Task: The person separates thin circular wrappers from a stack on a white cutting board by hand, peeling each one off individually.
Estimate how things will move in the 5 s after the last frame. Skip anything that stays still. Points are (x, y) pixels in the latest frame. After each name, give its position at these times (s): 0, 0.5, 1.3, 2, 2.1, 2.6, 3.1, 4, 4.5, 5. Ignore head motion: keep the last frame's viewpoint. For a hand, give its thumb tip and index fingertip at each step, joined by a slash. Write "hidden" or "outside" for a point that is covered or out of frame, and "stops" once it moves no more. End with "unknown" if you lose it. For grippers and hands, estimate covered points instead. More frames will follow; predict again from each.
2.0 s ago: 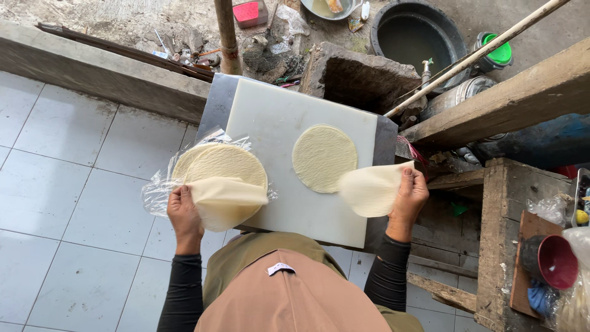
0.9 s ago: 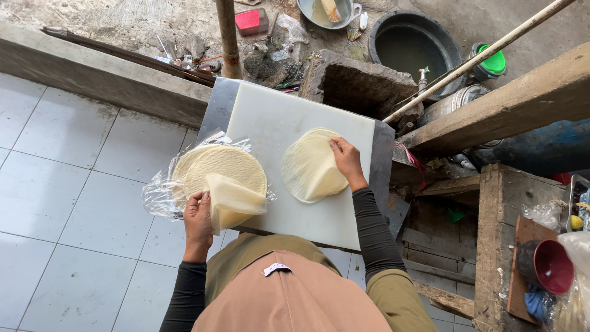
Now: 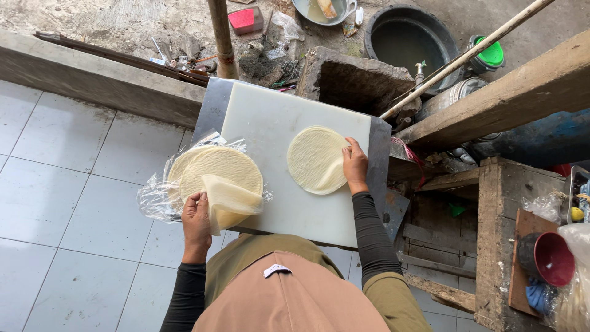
thin round wrapper: (230, 200) (233, 201) (303, 192) (316, 164) stops
stack of round wrappers: (222, 167) (222, 167) (222, 167) (222, 167) (222, 167) (222, 167) (211, 193) (231, 188) (273, 172) (242, 185)
clear plastic bag: (159, 192) (159, 192) (159, 192) (159, 192) (159, 192) (159, 192) (159, 192) (159, 192) (195, 195) (176, 194)
left hand: (202, 196)/(207, 192) (213, 192)/(219, 188) (274, 203)/(277, 193) (216, 201)/(220, 196) (216, 201)/(220, 196) (202, 197)/(201, 193) (192, 199)/(174, 190) (250, 192)/(253, 187) (245, 193)/(240, 186) (262, 193)/(263, 185)
right hand: (344, 149)/(348, 138) (336, 150)/(346, 141) (317, 173)/(307, 165) (341, 151)/(339, 146) (340, 151)/(339, 147) (343, 152)/(345, 149) (302, 170)/(306, 159) (256, 201)/(258, 184) (296, 171)/(297, 165) (270, 191)/(270, 184)

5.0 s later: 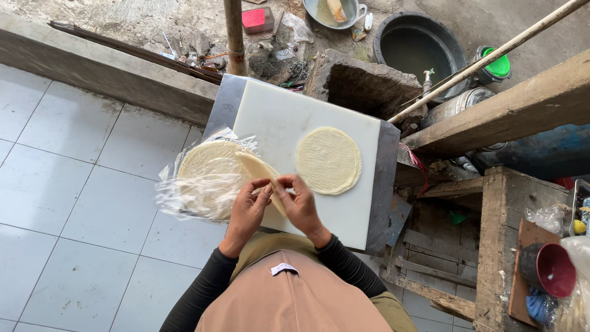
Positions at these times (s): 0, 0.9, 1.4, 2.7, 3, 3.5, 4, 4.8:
left hand: (269, 189)/(269, 181) (273, 198)/(268, 194) (266, 197)/(266, 194) (269, 199)/(268, 195) (270, 199)/(270, 197) (271, 199)/(270, 197) (272, 201)/(270, 198) (270, 196)/(263, 197)
right hand: (277, 187)/(276, 181) (279, 196)/(275, 194) (279, 196)/(275, 194) (275, 202)/(275, 197) (279, 198)/(277, 197) (278, 201)/(276, 199) (280, 198)/(277, 199) (283, 192)/(279, 193)

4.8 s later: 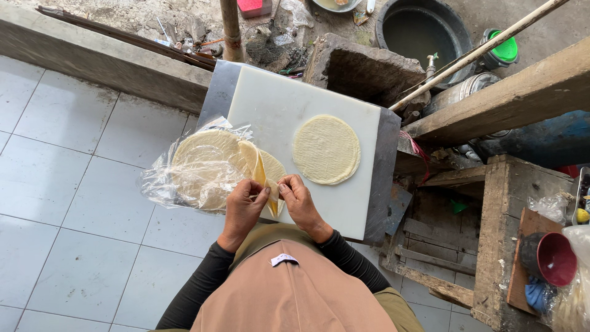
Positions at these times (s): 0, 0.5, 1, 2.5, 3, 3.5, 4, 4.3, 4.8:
stack of round wrappers: (262, 172) (263, 174) (260, 176) (245, 179) (233, 173) stops
thin round wrapper: hidden hidden hidden (332, 169) (275, 180) (259, 181) (274, 185) stops
thin round wrapper: hidden hidden hidden (332, 169) (275, 180) (257, 181) (272, 185) stops
left hand: (268, 189)/(261, 190) (265, 192)/(255, 191) (264, 190)/(249, 175) (215, 171)/(211, 178) (236, 165)/(269, 167) (243, 173)/(251, 166) (274, 191)/(279, 189) (280, 198)/(280, 197) (283, 201)/(282, 200)
right hand: (281, 185)/(278, 186) (279, 180)/(282, 183) (269, 192)/(266, 183) (368, 143)/(365, 150) (276, 204)/(270, 199) (279, 211)/(276, 199) (286, 194)/(285, 189) (287, 197)/(284, 194) (289, 201)/(287, 201)

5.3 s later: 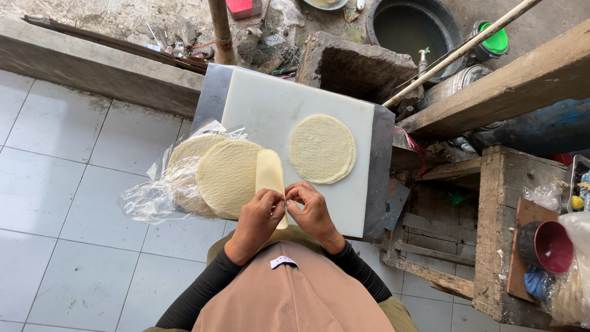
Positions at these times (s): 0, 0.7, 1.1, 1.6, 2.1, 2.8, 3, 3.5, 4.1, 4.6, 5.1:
thin round wrapper: (271, 177) (274, 177) (275, 178) (277, 178) (298, 183) (314, 177) (325, 181) (369, 193) (295, 159) (311, 154) (316, 151)
thin round wrapper: (269, 177) (272, 177) (273, 178) (274, 178) (285, 184) (282, 177) (278, 184) (226, 185) stops
left hand: (283, 204)/(280, 201) (282, 200)/(279, 197) (284, 199)/(281, 196) (283, 198)/(280, 196) (281, 188)/(280, 185) (263, 171)/(268, 179) (248, 169)/(253, 175) (193, 179)/(199, 183) (208, 187)/(212, 185) stops
right hand: (288, 201)/(288, 200) (287, 198)/(288, 198) (289, 194)/(289, 194) (293, 191)/(291, 193) (306, 180)/(304, 177) (337, 165)/(331, 168) (357, 166)/(351, 169) (397, 173)/(396, 176) (321, 139)/(320, 141) (336, 141)/(337, 142) (341, 137)/(346, 138)

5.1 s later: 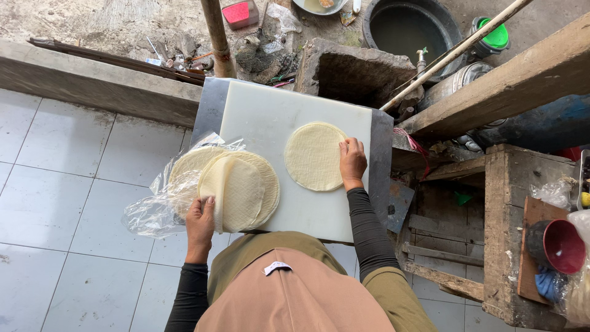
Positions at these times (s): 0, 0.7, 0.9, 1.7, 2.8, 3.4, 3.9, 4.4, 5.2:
thin round wrapper: (316, 157) (315, 157) (316, 158) (316, 158) (316, 157) (317, 157) (318, 158) (316, 157) (322, 141)
thin round wrapper: (230, 191) (228, 191) (230, 191) (230, 192) (230, 192) (230, 191) (229, 194) (226, 193) (295, 189)
left hand: (210, 199)/(214, 197) (209, 200)/(212, 197) (210, 199)/(213, 196) (211, 199)/(214, 196) (211, 199)/(214, 198) (210, 200)/(213, 198) (209, 200)/(212, 198) (208, 201)/(211, 199) (301, 207)/(300, 192)
right hand: (341, 143)/(346, 142) (341, 143)/(347, 143) (342, 143)/(347, 143) (342, 144)/(346, 137) (344, 141)/(348, 139) (347, 141)/(350, 136) (349, 141)/(351, 138) (334, 154)/(339, 141) (312, 182)/(307, 171)

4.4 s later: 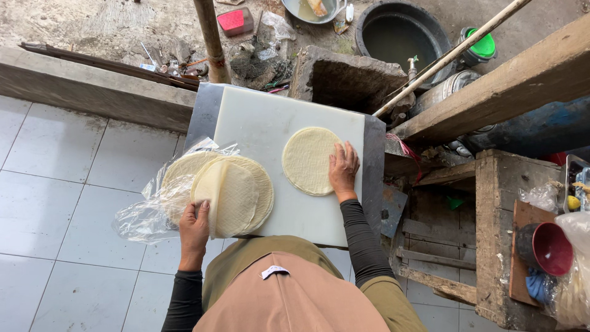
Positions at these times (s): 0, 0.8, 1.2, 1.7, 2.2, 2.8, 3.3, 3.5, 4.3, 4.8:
stack of round wrappers: (246, 195) (246, 195) (246, 195) (246, 195) (246, 195) (246, 195) (246, 195) (246, 195) (237, 202) (256, 208)
thin round wrapper: (313, 160) (320, 144) (320, 144) (320, 144) hidden hidden hidden hidden hidden hidden
thin round wrapper: (224, 196) (292, 192) (304, 190) (313, 179) (315, 161) (315, 158) (316, 156) (314, 161) stops
left hand: (206, 204)/(209, 201) (298, 209)/(298, 195) (272, 177)/(288, 181) (293, 166)/(291, 166) (294, 143)/(292, 145) (292, 142)/(288, 142) (289, 143)/(283, 139) (250, 171)/(243, 164) (257, 216)/(254, 209) (253, 206)/(260, 209)
right hand: (331, 157)/(336, 144) (310, 185)/(304, 174) (318, 182)/(309, 178) (336, 169)/(339, 165) (341, 146)/(344, 145) (340, 144)/(343, 143) (338, 149)/(350, 139) (322, 165)/(332, 154) (258, 204)/(260, 189) (265, 221)/(268, 203)

